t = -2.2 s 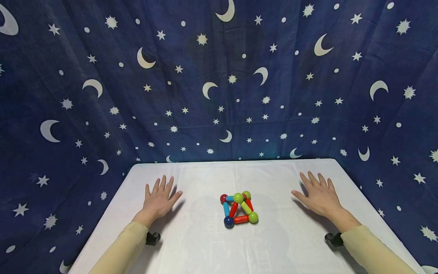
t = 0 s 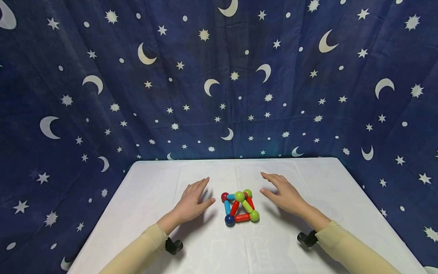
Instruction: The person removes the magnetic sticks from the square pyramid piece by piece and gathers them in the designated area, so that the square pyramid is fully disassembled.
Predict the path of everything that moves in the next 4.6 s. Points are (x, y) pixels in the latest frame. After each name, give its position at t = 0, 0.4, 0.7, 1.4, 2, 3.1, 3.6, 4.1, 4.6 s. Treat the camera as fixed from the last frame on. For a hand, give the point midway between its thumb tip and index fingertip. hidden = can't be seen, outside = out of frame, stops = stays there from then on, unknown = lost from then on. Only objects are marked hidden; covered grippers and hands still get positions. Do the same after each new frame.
magnetic stick-and-ball pyramid frame: (240, 209) (240, 209) (240, 209) (240, 208) (236, 203) (234, 198) stops
green magnetic ball: (240, 196) (240, 196) (240, 196) (240, 196) (236, 191) (233, 185) stops
blue magnetic stick: (231, 197) (231, 197) (231, 197) (233, 196) (231, 188) hidden hidden hidden hidden
red magnetic stick: (235, 209) (235, 209) (235, 209) (235, 207) (228, 195) (225, 189) (225, 188) (219, 187) (216, 187)
left hand: (213, 189) (221, 194) (227, 198) (236, 208) (232, 196) (231, 190) (231, 189) (222, 184) (220, 195)
right hand: (262, 182) (255, 187) (250, 189) (242, 196) (238, 191) (234, 187) stops

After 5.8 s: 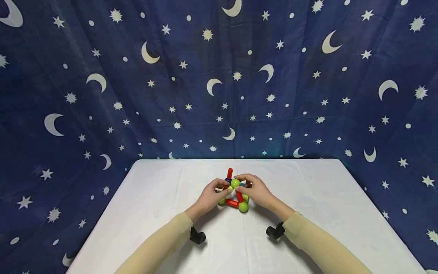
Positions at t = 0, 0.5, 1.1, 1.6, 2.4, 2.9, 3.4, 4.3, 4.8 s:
blue magnetic stick: (243, 184) (242, 183) (243, 183) (244, 183) (250, 184) (244, 197) stops
red magnetic stick: (230, 174) (229, 173) (230, 173) (230, 175) (236, 174) (245, 175) stops
left hand: (232, 188) (234, 188) (234, 189) (227, 187) (225, 198) (220, 187) (234, 190) (234, 192) (228, 190)

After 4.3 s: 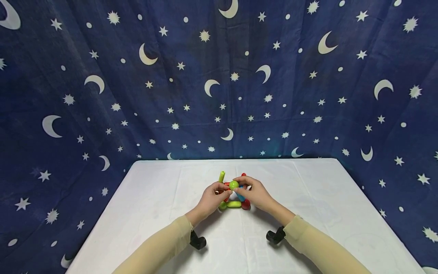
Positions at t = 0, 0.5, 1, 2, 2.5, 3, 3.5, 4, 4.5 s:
magnetic stick-and-ball pyramid frame: (233, 195) (232, 195) (230, 195) (229, 194) (223, 187) stops
green magnetic ball: (233, 185) (241, 184) (251, 186) (255, 188) (250, 187) (250, 186) (251, 186) (251, 186) (259, 179)
red magnetic stick: (244, 175) (242, 176) (241, 180) (241, 180) (235, 173) stops
left hand: (232, 192) (226, 190) (215, 192) (248, 199) (247, 191) stops
right hand: (235, 186) (242, 184) (252, 187) (255, 189) (251, 189) (252, 187) (253, 187) (252, 187) (261, 179)

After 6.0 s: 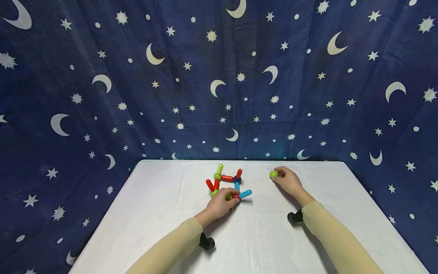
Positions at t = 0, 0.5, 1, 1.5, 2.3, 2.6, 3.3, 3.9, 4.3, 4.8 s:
blue magnetic stick: (246, 194) (246, 194) (246, 194) (245, 194) (246, 192) (245, 191) (247, 190) (274, 190) stops
right hand: (276, 174) (276, 174) (276, 174) (276, 172) (248, 193) (249, 191) (250, 190) (276, 188) stops

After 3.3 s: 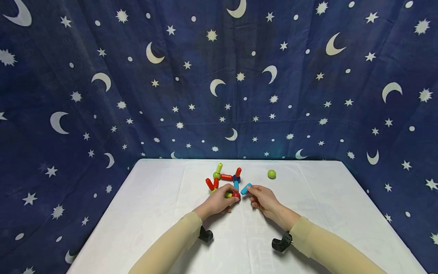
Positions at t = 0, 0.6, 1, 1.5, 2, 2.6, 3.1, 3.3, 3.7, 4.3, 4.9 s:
blue magnetic stick: (246, 189) (273, 189) stops
red magnetic stick: (238, 173) (239, 175) (239, 177) (238, 178) (240, 180) (243, 188) (239, 193) (237, 194) (239, 191) stops
left hand: (240, 197) (239, 200) (237, 202) (236, 203) (236, 205) (229, 210) (217, 200) (218, 197) (232, 198) stops
right hand: (249, 188) (275, 187) (277, 187) (277, 187) (257, 183) (243, 190) (239, 196) (238, 196) (240, 192) stops

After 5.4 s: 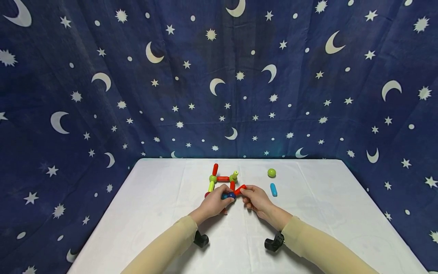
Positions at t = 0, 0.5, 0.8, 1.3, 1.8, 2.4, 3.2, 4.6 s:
red magnetic stick: (240, 190) (241, 190) (242, 189) (264, 179) (283, 188) stops
right hand: (242, 190) (243, 190) (244, 190) (267, 177) (284, 187) (284, 188) (253, 184) (244, 189)

